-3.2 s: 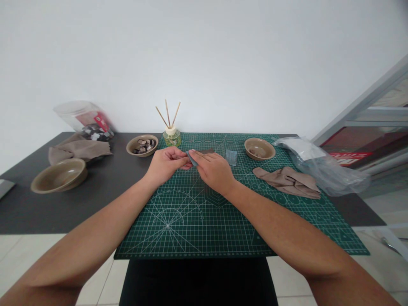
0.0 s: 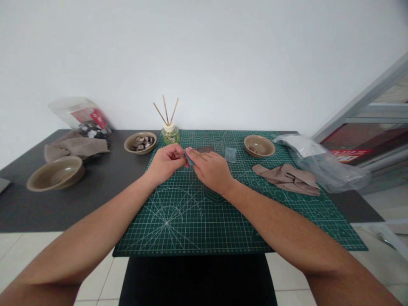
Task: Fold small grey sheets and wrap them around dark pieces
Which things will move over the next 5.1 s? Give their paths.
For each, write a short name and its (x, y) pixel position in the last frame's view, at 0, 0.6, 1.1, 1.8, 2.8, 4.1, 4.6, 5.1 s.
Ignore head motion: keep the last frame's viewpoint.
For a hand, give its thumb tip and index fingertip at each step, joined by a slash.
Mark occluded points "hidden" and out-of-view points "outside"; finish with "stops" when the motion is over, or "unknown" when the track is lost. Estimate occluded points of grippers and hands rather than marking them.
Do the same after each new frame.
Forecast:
small grey sheet: (189, 157) (190, 157) (192, 154) (190, 156) (200, 153) (201, 159) stops
small dark piece: (184, 155) (184, 154) (185, 151) (186, 152) (187, 152) (191, 158) stops
left hand: (191, 161)/(184, 160) (191, 158)/(183, 156) (189, 155)/(179, 153) (191, 158)/(181, 155) (191, 158)/(188, 150) (194, 164)/(190, 159) stops
right hand: (194, 162)/(183, 150) (194, 162)/(184, 149) (198, 158)/(189, 145) (196, 161)/(186, 148) (201, 152)/(195, 147) (192, 159)/(194, 158) (190, 160)/(197, 161) (192, 160)/(197, 162)

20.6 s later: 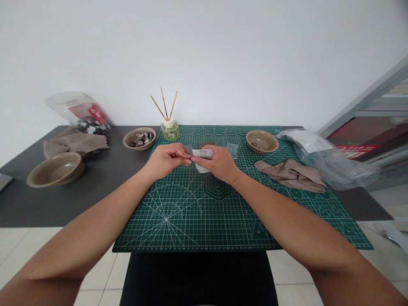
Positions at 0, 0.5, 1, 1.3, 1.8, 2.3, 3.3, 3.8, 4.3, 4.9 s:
small grey sheet: (202, 157) (203, 155) (201, 158) (202, 158) (202, 158) (202, 158) (202, 157) (205, 155) (208, 155) (196, 169)
left hand: (194, 163)/(188, 161) (193, 160)/(187, 157) (193, 163)/(188, 160) (192, 163)/(187, 159) (193, 163)/(187, 161) (192, 163)/(186, 160) (193, 163)/(188, 161) (192, 157)/(190, 152) (191, 158)/(187, 148) (189, 159)/(185, 152)
right hand: (190, 158)/(200, 161) (192, 154)/(197, 156) (189, 158)/(197, 161) (191, 158)/(198, 160) (189, 158)/(198, 160) (191, 157)/(197, 160) (191, 158)/(197, 161) (198, 152)/(200, 152) (204, 150)/(206, 145) (190, 168)/(190, 158)

